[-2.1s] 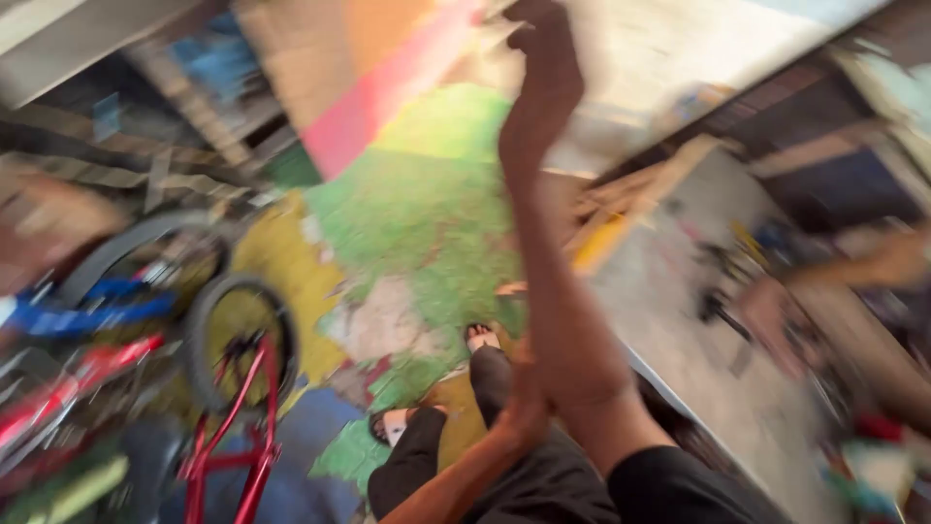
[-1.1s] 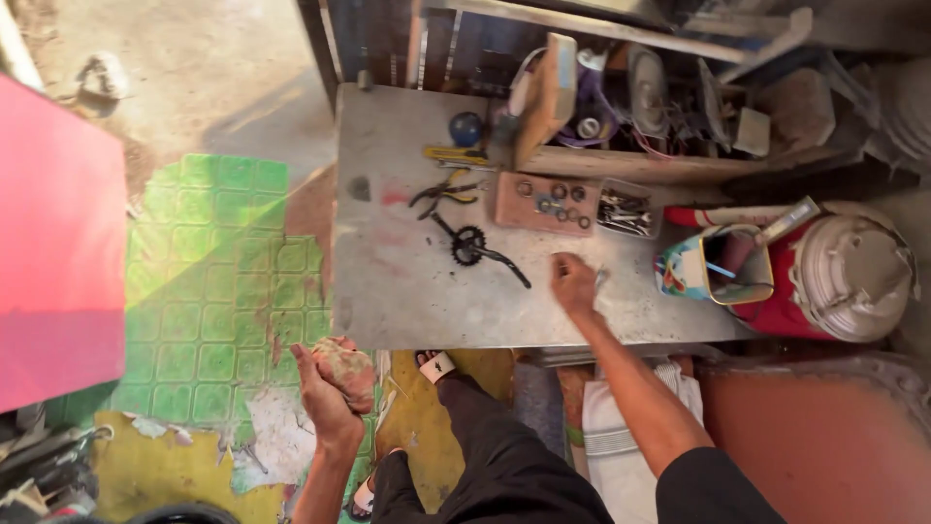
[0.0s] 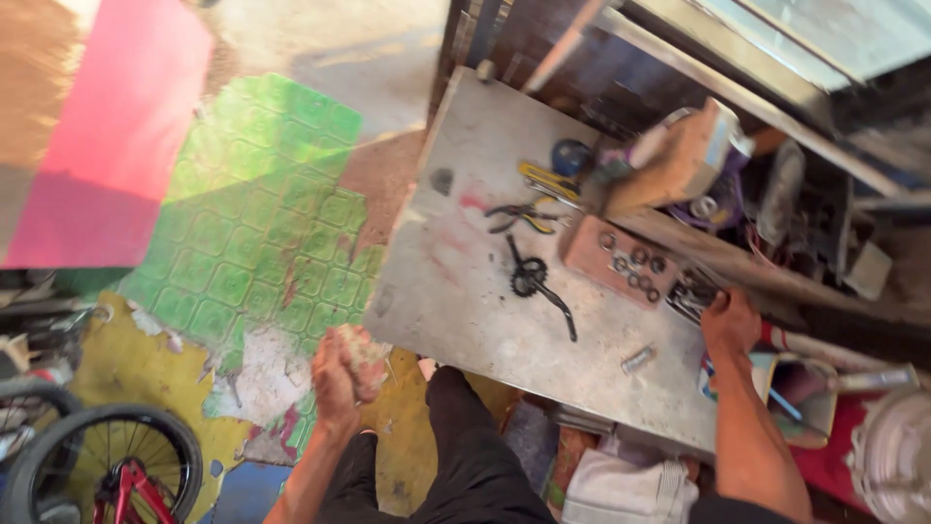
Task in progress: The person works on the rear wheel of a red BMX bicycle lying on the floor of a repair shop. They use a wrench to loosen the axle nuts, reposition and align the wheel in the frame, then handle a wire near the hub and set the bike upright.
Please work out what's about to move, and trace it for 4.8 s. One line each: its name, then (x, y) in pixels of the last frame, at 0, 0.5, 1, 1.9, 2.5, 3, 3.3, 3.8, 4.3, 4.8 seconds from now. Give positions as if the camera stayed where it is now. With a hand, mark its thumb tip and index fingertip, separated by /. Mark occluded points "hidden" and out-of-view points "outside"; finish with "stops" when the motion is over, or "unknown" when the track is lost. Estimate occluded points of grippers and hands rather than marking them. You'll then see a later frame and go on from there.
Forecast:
crumpled reddish rag: (362, 361) (187, 457) outside (103, 523) (139, 457) (161, 470) stops
black L-shaped hex key: hidden (294, 307) outside (149, 492) (166, 473) (165, 478) (162, 473) (157, 469) (150, 475) (154, 480)
left hand: (329, 332)/(358, 332) (215, 377)/(209, 373) outside (151, 492)/(164, 481) (156, 473)/(154, 472) (160, 480)/(160, 480) (157, 480)/(158, 478) (171, 466)/(187, 460) (142, 495)/(145, 496) (142, 492)/(145, 490)
right hand: (721, 291)/(726, 287) (328, 311)/(320, 305) outside (166, 475)/(163, 479) (193, 449)/(185, 448) (212, 425)/(208, 432) (161, 470)/(157, 469) (137, 482)/(137, 484) (134, 488)/(134, 487) (133, 494)/(134, 494)

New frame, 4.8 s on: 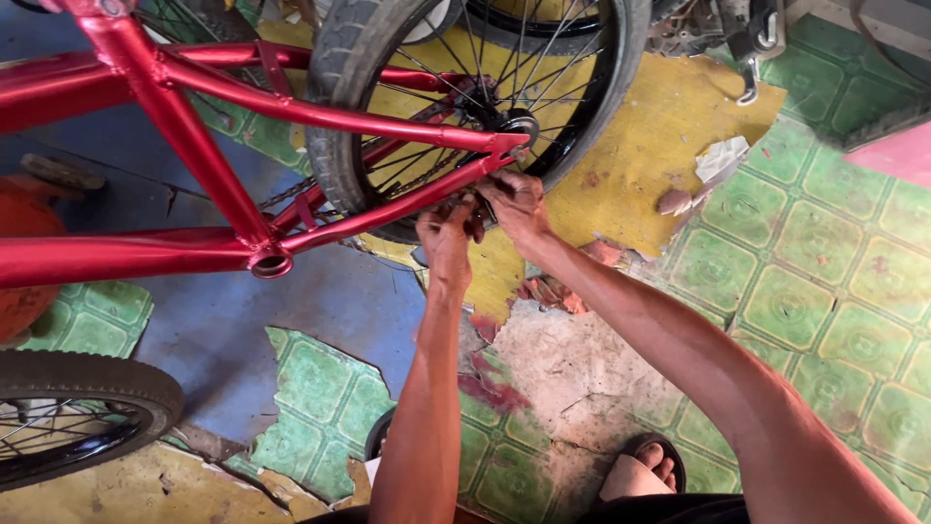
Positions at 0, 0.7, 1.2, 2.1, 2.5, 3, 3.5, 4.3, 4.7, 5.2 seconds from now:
black L-shaped hex key: (487, 208) (480, 207) (482, 208) (478, 210) (476, 208) (473, 203) (484, 190) (498, 221) (481, 213) (479, 211)
left hand: (470, 189)/(474, 193) (469, 193)/(470, 206) (467, 193)/(469, 203) (468, 195)/(467, 205) (469, 195)/(469, 204) (466, 197)/(469, 197) (466, 196)/(467, 199) (465, 199)/(465, 194) (453, 205)/(457, 202) (438, 204)/(439, 208)
right hand: (470, 171)/(465, 170) (471, 176)/(466, 176) (474, 179)/(466, 172) (474, 189)/(462, 180) (473, 191)/(461, 178) (471, 186)/(463, 172) (484, 183)/(482, 176) (515, 221)/(512, 223) (483, 219)/(487, 225) (474, 220)/(472, 226)

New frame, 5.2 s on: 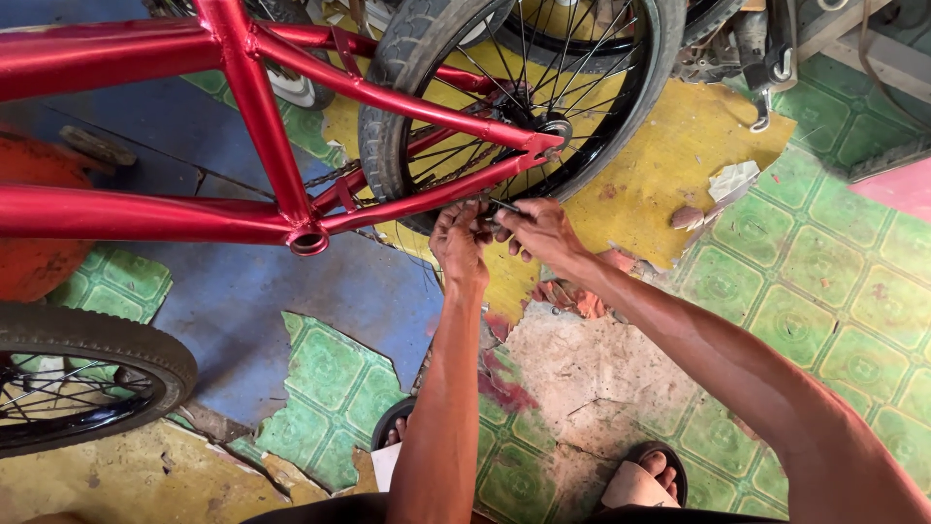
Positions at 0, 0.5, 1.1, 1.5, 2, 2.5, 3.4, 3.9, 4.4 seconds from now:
black L-shaped hex key: (506, 207) (493, 211) (491, 212) (499, 216) hidden hidden hidden (472, 208) (511, 230)
thin steel cable: hidden hidden hidden hidden (490, 226) (498, 223) (504, 234) (419, 244) (426, 262)
left hand: (469, 195)/(471, 199) (473, 196)/(474, 192) (479, 193)/(482, 190) (471, 206)/(481, 216) (454, 163)/(463, 153) (474, 148)/(468, 141) (455, 151)/(451, 148) (487, 232)/(489, 231) (505, 241)/(507, 246)
right hand: (501, 215)/(498, 221) (500, 206)/(495, 209) (489, 202)/(484, 204) (518, 207)/(513, 217) (578, 103)/(583, 125) (507, 98)/(514, 111) (512, 187)/(526, 192) (516, 221)/(503, 219) (517, 234)/(504, 216)

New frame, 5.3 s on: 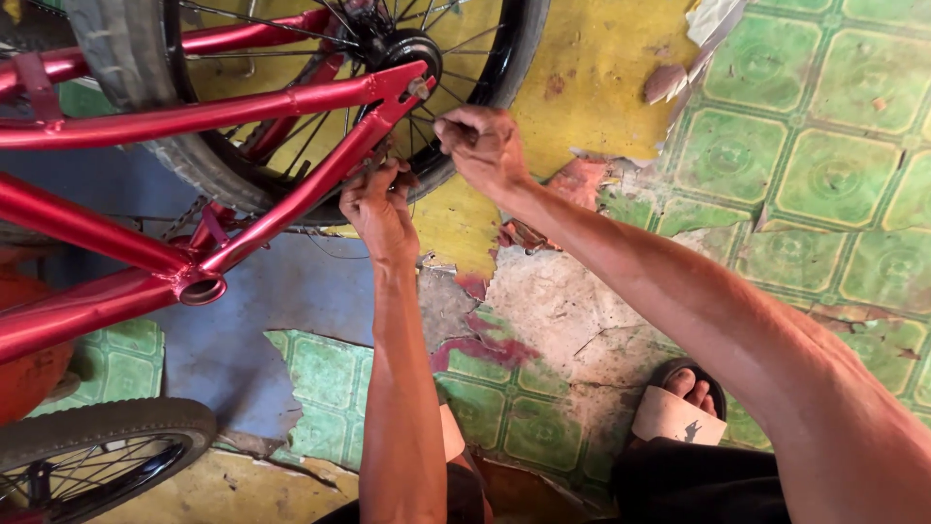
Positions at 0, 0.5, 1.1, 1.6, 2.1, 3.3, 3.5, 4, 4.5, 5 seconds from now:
black L-shaped hex key: (423, 121) (415, 125) (417, 129) (410, 150) (418, 147) (463, 242) stops
small silver wrench: hidden hidden hidden hidden hidden hidden (535, 252) (545, 246) (445, 165) (435, 164)
left hand: (389, 158)/(381, 151) (389, 166)/(383, 152) (377, 167)/(376, 147) (379, 162)/(379, 153) (379, 162)/(378, 152) (406, 165)/(409, 160) (408, 163)/(407, 153) (386, 161)/(385, 145) stops
right hand: (443, 123)/(434, 128) (434, 130)/(425, 124) (429, 132)/(421, 126) (411, 142)/(406, 139) (419, 138)/(414, 135) (503, 232)/(511, 224) (543, 228)/(514, 236) (551, 249)/(554, 240) (448, 176)/(466, 163) (438, 169)/(454, 178)

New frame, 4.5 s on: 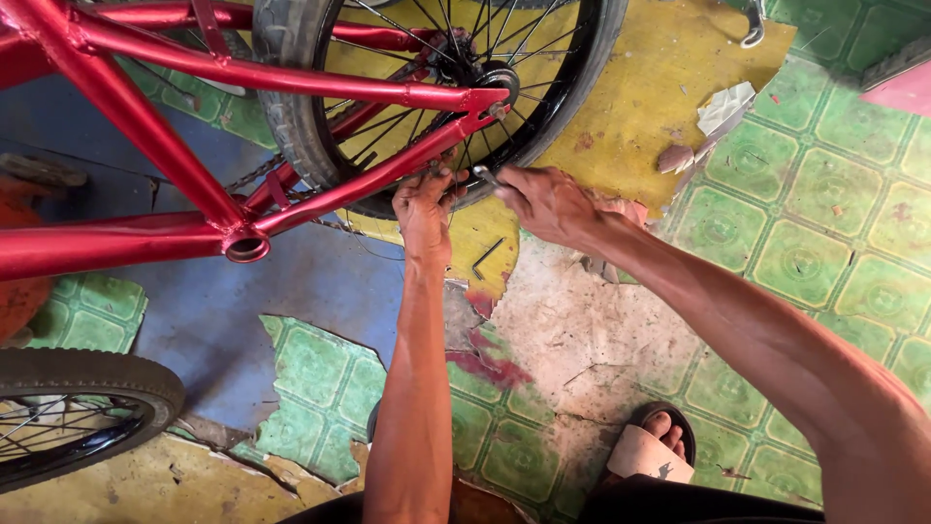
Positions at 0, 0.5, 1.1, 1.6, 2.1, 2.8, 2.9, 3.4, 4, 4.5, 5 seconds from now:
crumpled reddish rag: (617, 213) (617, 213) (617, 213) (617, 213) (617, 213) (617, 213) (617, 213) (617, 213) (591, 217) (530, 237) hidden
small silver wrench: (493, 180) (484, 178) (469, 162) (468, 164) (469, 167) (468, 172) (469, 175) (524, 298) (547, 281) stops
thin steel cable: hidden hidden (375, 254) (375, 255) (375, 257) (376, 257) (375, 256) (380, 257) (420, 220) (454, 188) hidden
left hand: (445, 164)/(445, 155) (448, 168)/(449, 158) (439, 173)/(449, 167) (438, 172)/(446, 169) (442, 174)/(451, 171) (441, 176)/(450, 169) (439, 175)/(448, 167) (432, 167)/(439, 145) (434, 165)/(443, 168) (463, 195)/(485, 179) (496, 170)/(506, 162)
right hand: (493, 190)/(510, 183) (486, 183)/(496, 195) (466, 159)/(471, 166) (465, 167)/(467, 169) (461, 166)/(463, 173) (459, 170)/(461, 180) (467, 179)/(469, 190) (553, 292)/(550, 302) (547, 238)/(554, 231) (536, 188)/(530, 178) (524, 210)/(517, 200)

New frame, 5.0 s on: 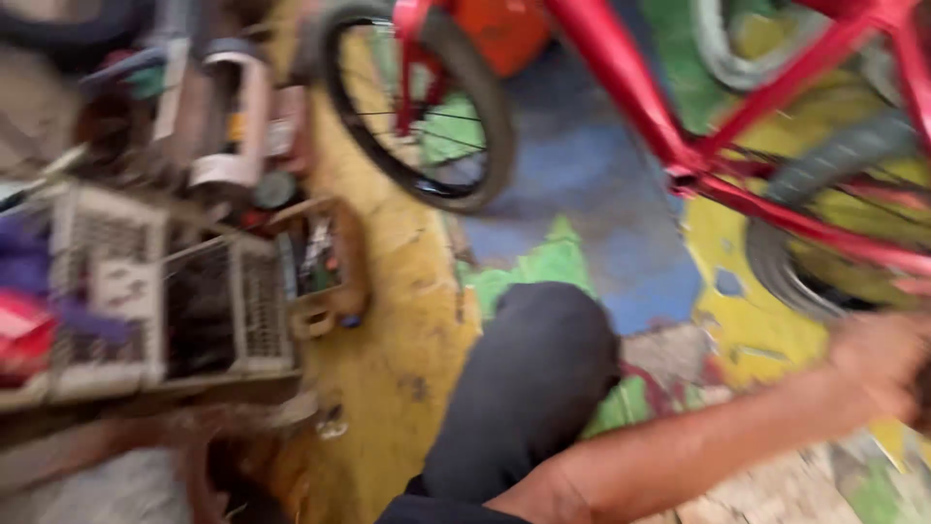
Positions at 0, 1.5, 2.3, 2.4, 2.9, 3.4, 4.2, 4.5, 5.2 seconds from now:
crumpled reddish rag: hidden (786, 420) (875, 398) (894, 416) (835, 431) (828, 418) stops
metal snips with orange grips: (320, 255) (316, 238) (847, 280) outside outside (923, 334) (915, 304) outside outside
thin steel cable: hidden hidden hidden hidden (808, 284) (821, 278) (713, 256) (708, 255) (716, 257)
left hand: (927, 321)/outside (305, 254)/(308, 267) (684, 253)/(699, 259) (753, 288)/(765, 296) (819, 358)/(811, 355) (866, 302)/(865, 291) (849, 289)/(841, 270) (841, 283)/(835, 270) (844, 289)/(843, 269)
right hand: (841, 362)/(841, 349) (772, 414)/(779, 405) (737, 340)/(746, 297) (802, 343)/(790, 301) (865, 383)/(836, 377) (845, 335)/(821, 351) (805, 324)/(881, 315) (829, 303)/(893, 304) (839, 290)/(910, 295)

